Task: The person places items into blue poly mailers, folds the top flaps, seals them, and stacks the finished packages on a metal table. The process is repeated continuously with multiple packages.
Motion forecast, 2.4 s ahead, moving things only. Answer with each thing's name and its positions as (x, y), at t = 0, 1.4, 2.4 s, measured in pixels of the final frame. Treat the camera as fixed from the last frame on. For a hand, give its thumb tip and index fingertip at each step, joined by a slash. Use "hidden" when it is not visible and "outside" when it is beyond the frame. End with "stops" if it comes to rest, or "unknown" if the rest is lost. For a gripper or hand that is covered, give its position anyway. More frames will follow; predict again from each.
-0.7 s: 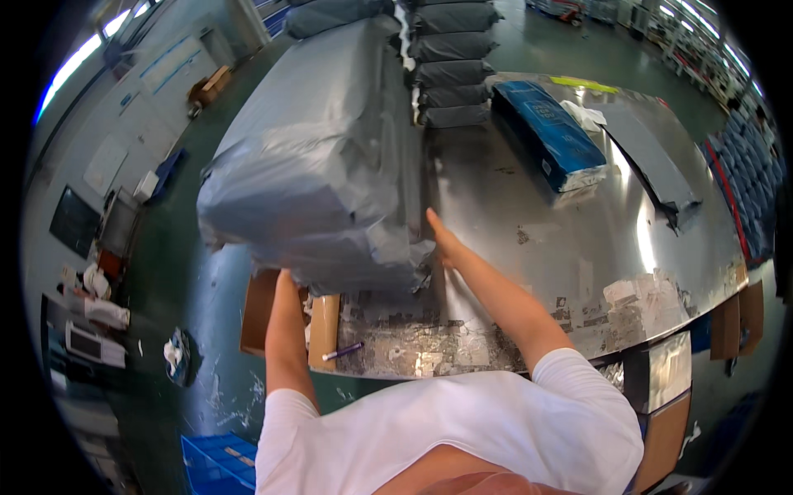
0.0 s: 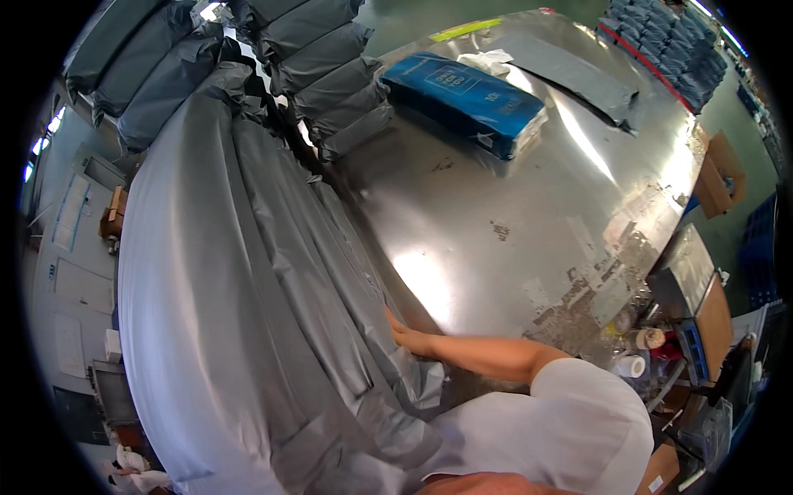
stack of gray poly mailer packages: (266, 303) (261, 301) (300, 352)
left hand: (287, 388)/(287, 383) (300, 369)/(300, 362) (528, 472)/(529, 467)
right hand: (379, 330)/(381, 313) (395, 289)/(395, 279) (400, 400)/(393, 396)

